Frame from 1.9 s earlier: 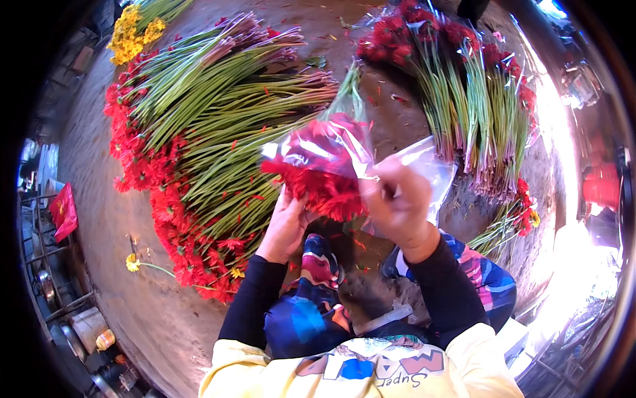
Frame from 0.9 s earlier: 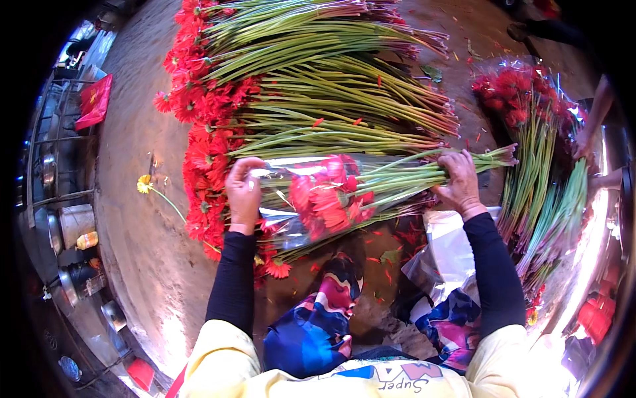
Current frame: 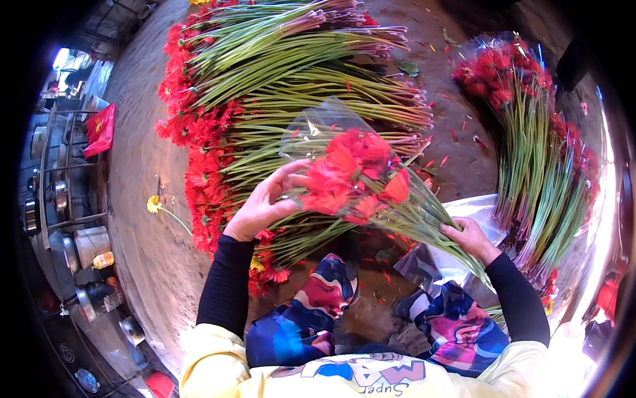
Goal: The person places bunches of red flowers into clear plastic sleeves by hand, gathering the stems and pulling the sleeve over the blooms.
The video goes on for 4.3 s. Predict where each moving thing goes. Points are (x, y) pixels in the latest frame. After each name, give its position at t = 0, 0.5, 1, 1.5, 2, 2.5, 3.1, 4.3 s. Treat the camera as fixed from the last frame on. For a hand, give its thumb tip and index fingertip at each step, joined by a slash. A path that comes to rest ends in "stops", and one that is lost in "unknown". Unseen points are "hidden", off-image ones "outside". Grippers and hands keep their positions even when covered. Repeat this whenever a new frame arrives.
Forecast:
bunch of red gerberas: (397, 204) (427, 190) (503, 147) (532, 205) (532, 205) (532, 205) hidden hidden
clear plastic flower sleeve: (370, 184) (414, 153) (511, 120) (551, 175) (551, 175) (551, 175) hidden hidden
bunch of red gerberas: (318, 237) (318, 237) (318, 237) (318, 237) (318, 237) (318, 237) (329, 227) (263, 259)
clear plastic flower sleeve: hidden hidden hidden (469, 234) (456, 232) (464, 261) (425, 246) (289, 249)
single yellow gerbera: (256, 264) (256, 264) (256, 264) (256, 264) (256, 264) (256, 264) (256, 264) (178, 272)
left hand: (297, 197)/(304, 180) (365, 183)/(360, 176) (518, 199)/(503, 168) (445, 231)/(442, 225) (423, 232)/(423, 231) (453, 265)/(444, 245) (363, 224)/(359, 207) (228, 277)/(218, 277)
right hand: (442, 228)/(440, 230) (459, 227)/(454, 229) (503, 225)/(529, 208) (449, 264)/(448, 258) (436, 252)/(440, 252) (467, 247)/(460, 252) (434, 225)/(439, 227) (284, 215)/(290, 212)

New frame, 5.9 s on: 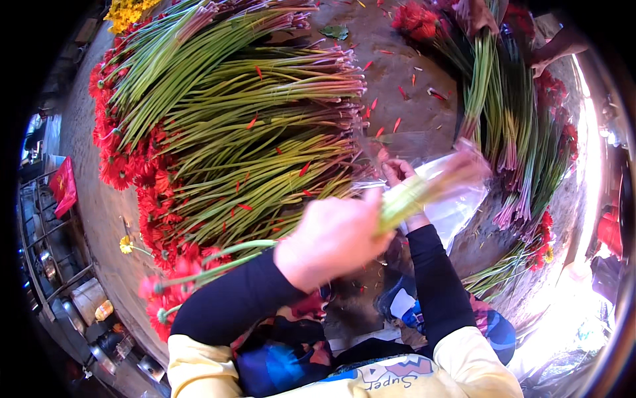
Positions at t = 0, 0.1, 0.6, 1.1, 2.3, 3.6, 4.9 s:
bunch of red gerberas: (308, 239) (286, 239) (296, 245) (304, 211) (404, 160) (415, 153) (262, 209)
clear plastic flower sleeve: (397, 184) (406, 171) (383, 144) (351, 140) (372, 47) (411, 87) (261, 189)
left hand: (379, 234)/(359, 202) (339, 228)/(321, 203) (333, 230)/(316, 214) (340, 178)/(336, 176) (376, 99)/(370, 58) (396, 168)/(401, 159) (233, 266)/(227, 256)
right hand: (385, 166)/(386, 164) (402, 163)/(399, 160) (387, 160)/(388, 150) (334, 216)/(331, 205) (401, 219)/(397, 196) (406, 202)/(406, 185) (259, 215)/(287, 170)

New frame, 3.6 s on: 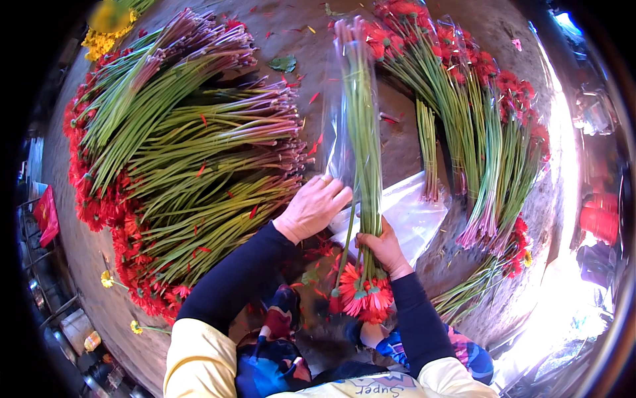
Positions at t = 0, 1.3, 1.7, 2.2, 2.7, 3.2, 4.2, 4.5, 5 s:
bunch of red gerberas: (366, 184) (211, 256) (262, 213) (166, 212) (159, 233) (169, 233) (168, 242) (160, 244) (170, 231)
clear plastic flower sleeve: (353, 119) (207, 239) (264, 197) (162, 205) (158, 224) (145, 224) (157, 233) (155, 235) (165, 222)
left hand: (341, 205)/(345, 197) (197, 304)/(190, 296) (231, 280)/(229, 271) (205, 273)/(194, 264) (204, 281)/(193, 255) (190, 286)/(193, 276) (179, 286)/(184, 274) (180, 290)/(166, 261) (203, 279)/(185, 267)
right hand: (358, 235)/(359, 217) (209, 262)/(229, 221) (249, 245)/(283, 206) (170, 221)/(157, 183) (173, 262)/(159, 246) (177, 241)/(175, 227) (251, 267)/(255, 260) (217, 316)/(210, 286) (226, 266)/(227, 250)

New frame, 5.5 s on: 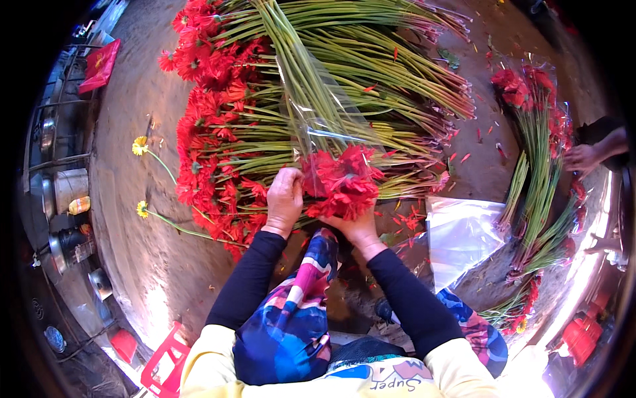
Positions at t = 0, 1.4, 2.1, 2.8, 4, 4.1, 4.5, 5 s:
bunch of red gerberas: (320, 119) (315, 121) (324, 118) (297, 121) (310, 127) (306, 126) (311, 125) (321, 127)
clear plastic flower sleeve: (320, 109) (315, 107) (319, 112) (291, 116) (323, 143) (318, 148) (320, 141) (333, 154)
left hand: (302, 180)/(302, 176) (288, 143)/(322, 137) (327, 203)/(348, 178) (301, 200)/(337, 186) (305, 183)/(332, 175) (309, 180)/(325, 169) (312, 205)/(298, 214) (301, 128)/(293, 127)
right hand: (324, 214)/(337, 188) (335, 264)/(321, 212) (357, 196)/(390, 157) (361, 203)/(355, 171) (398, 233)/(404, 233) (393, 220)/(400, 203) (358, 200)/(373, 168) (377, 208)/(382, 175)

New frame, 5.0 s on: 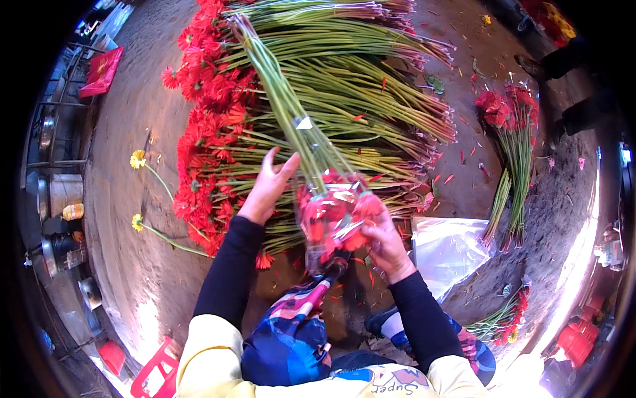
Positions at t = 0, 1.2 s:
bunch of red gerberas: (313, 154) (434, 217)
clear plastic flower sleeve: (323, 179) (427, 195)
left hand: (295, 155)/(287, 153) (436, 179)/(435, 135)
right hand: (363, 228)/(368, 198) (445, 290)/(451, 276)

